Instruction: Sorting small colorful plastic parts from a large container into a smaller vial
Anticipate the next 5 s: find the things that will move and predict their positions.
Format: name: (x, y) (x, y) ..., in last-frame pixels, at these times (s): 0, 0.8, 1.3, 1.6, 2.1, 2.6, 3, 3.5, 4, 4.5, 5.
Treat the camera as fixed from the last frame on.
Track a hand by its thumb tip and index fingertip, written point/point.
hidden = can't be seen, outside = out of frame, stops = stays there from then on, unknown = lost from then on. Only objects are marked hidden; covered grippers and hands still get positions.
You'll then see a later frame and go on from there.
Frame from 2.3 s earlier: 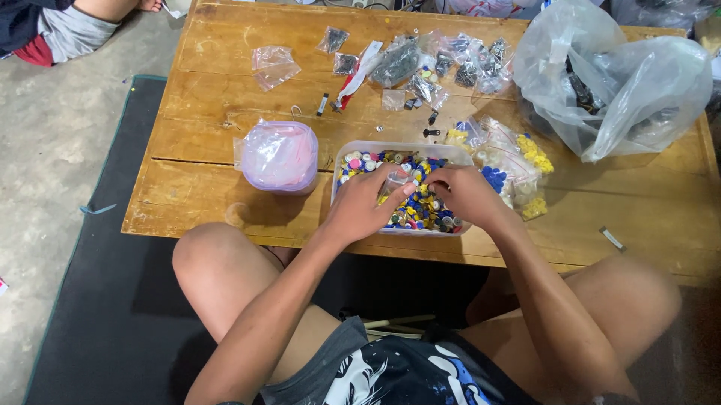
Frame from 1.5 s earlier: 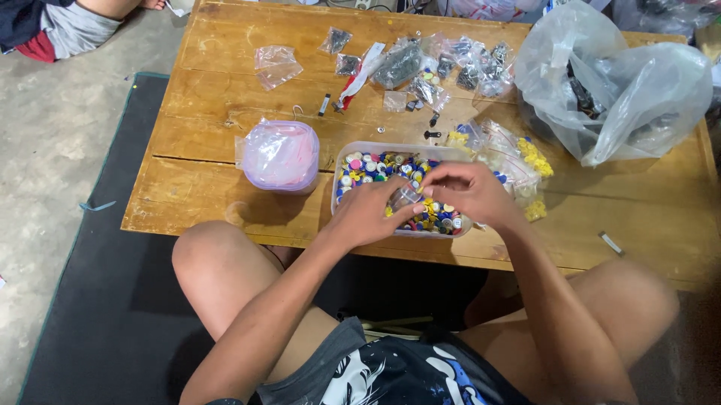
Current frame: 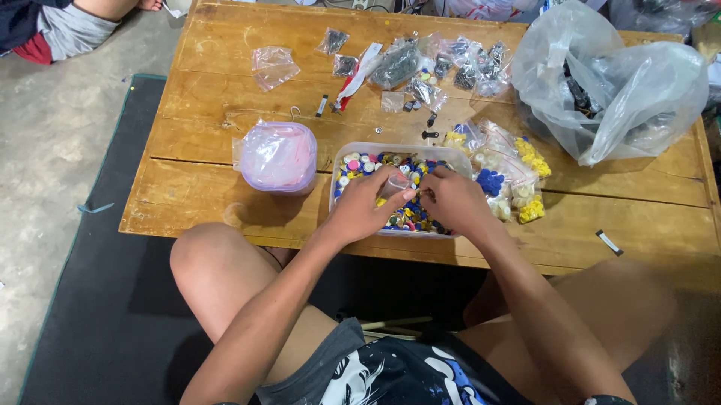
small clear zip bag of yellow parts: (394, 187) (406, 198) (393, 185) (388, 179) (384, 179) (384, 181) (385, 181) (385, 180) (393, 197) (392, 189) (384, 180)
left hand: (408, 191)/(404, 183) (415, 211)/(406, 195) (406, 192)/(400, 178) (396, 180)/(397, 173) (396, 179)/(395, 175) (397, 179)/(397, 173) (400, 181)/(398, 175) (397, 181)/(395, 176) (406, 209)/(397, 192) (399, 192)/(399, 188) (398, 182)/(400, 173)
right hand: (424, 196)/(426, 192) (423, 187)/(413, 189) (427, 186)/(423, 186) (409, 204)/(402, 200) (413, 206)/(413, 202) (399, 212)/(390, 206) (399, 214)/(397, 209) (399, 207)/(395, 205) (419, 190)/(415, 183) (423, 178)/(420, 183) (396, 209)/(396, 204)

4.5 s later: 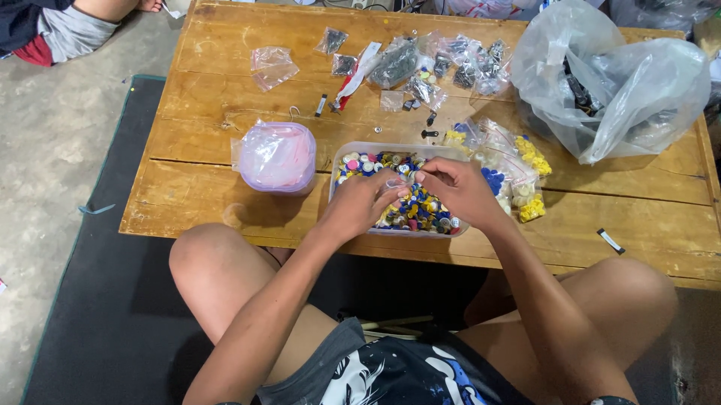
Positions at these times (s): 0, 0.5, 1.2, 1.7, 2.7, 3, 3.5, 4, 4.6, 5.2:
small clear zip bag of yellow parts: (391, 188) (383, 179) (387, 182) (392, 188) (391, 186) (392, 184) (393, 187) (400, 201) (384, 175) (380, 172)
left hand: (398, 192)/(398, 187) (397, 181)/(399, 172) (401, 186)/(401, 178) (402, 194)/(397, 186) (403, 188)/(405, 182) (403, 188)/(404, 182) (405, 191)/(405, 186) (413, 210)/(408, 192) (402, 180)/(397, 167) (397, 173)/(393, 167)
right hand: (423, 176)/(419, 182) (395, 208)/(396, 203) (405, 200)/(408, 200) (427, 188)/(419, 179) (422, 198)/(414, 195) (417, 216)/(414, 214) (412, 212)/(418, 213) (423, 192)/(418, 190) (434, 197)/(427, 197) (399, 211)/(398, 209)

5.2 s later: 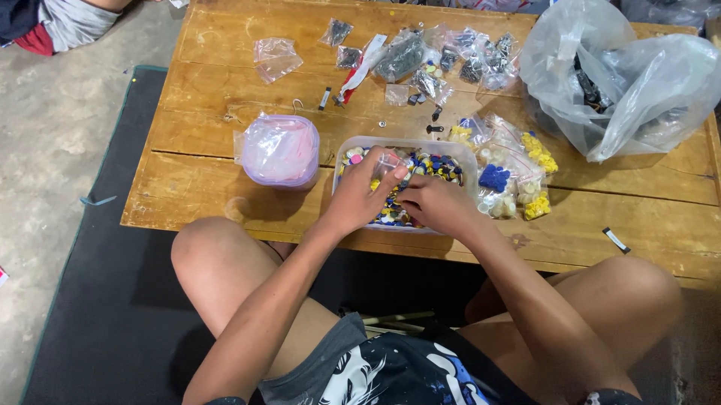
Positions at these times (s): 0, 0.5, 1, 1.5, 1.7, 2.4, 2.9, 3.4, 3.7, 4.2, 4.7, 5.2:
small clear zip bag of yellow parts: (385, 168) (393, 175) (397, 178) (407, 195) (408, 193) (407, 189) (416, 191) (413, 189) (411, 189) (402, 182) (397, 175) (396, 176)
left hand: (403, 168)/(399, 163) (409, 176)/(405, 171) (413, 180)/(406, 173) (417, 208)/(408, 186) (419, 208)/(409, 185) (421, 206)/(419, 168) (412, 207)/(421, 190) (419, 208)/(421, 194) (416, 208)/(411, 200) (425, 200)/(411, 157) (415, 177)/(407, 154) (416, 182)/(406, 157)
right hand: (403, 207)/(403, 205) (403, 202)/(405, 203) (425, 186)/(417, 178) (425, 188)/(412, 178) (427, 188)/(416, 177) (423, 186)/(416, 180) (434, 179)/(422, 172) (430, 178)/(418, 172) (432, 179)/(420, 176) (426, 200)/(405, 174) (436, 206)/(420, 207) (433, 205)/(430, 205)

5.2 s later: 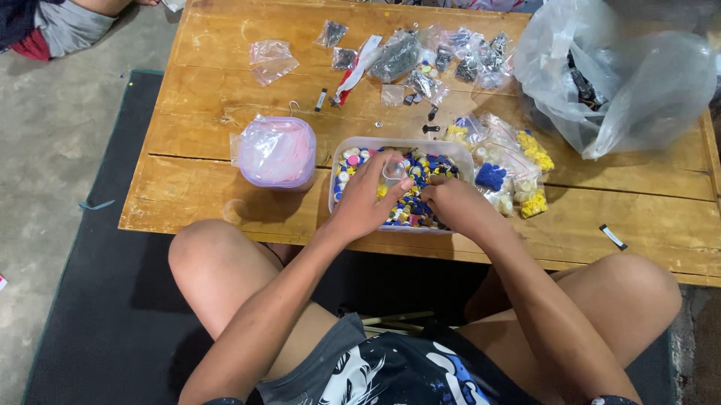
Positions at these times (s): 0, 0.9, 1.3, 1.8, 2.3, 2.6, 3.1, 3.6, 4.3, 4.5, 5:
small clear zip bag of yellow parts: (391, 175) (403, 191) (394, 183) (396, 185) (405, 195) (404, 198) (393, 184) stops
left hand: (410, 180)/(400, 156) (416, 206)/(410, 179) (410, 190)/(404, 172) (411, 194)/(404, 175) (416, 209)/(409, 190) (411, 212)/(407, 191) (411, 188)/(405, 174) (404, 181)/(403, 178) (408, 183)/(406, 178) stops
right hand: (429, 204)/(426, 204) (421, 179)/(410, 176) (451, 191)/(447, 190) (446, 195)/(445, 198) (423, 191)/(418, 182) (419, 191)/(411, 187) (447, 168)/(441, 163) (428, 196)/(419, 187) (433, 186)/(424, 182) (428, 191)/(420, 181) (432, 184)/(422, 178)

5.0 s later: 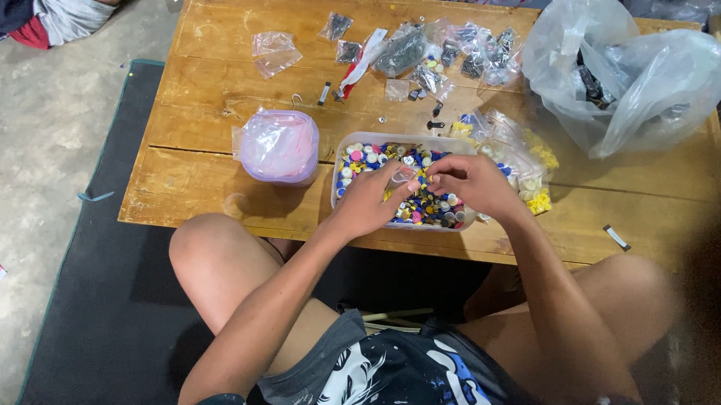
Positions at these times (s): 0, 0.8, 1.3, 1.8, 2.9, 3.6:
small clear zip bag of yellow parts: (399, 180) (411, 191) (406, 186) stops
left hand: (415, 182)/(413, 173) (422, 205)/(417, 187) (420, 195)/(412, 183) (417, 193)/(411, 184) (417, 191)/(411, 181) (416, 192)/(405, 183)
right hand: (437, 180)/(427, 174) (433, 181)/(421, 176) (430, 205)/(419, 202) (434, 210)/(428, 199) (421, 202)/(418, 192) (432, 182)/(424, 177)

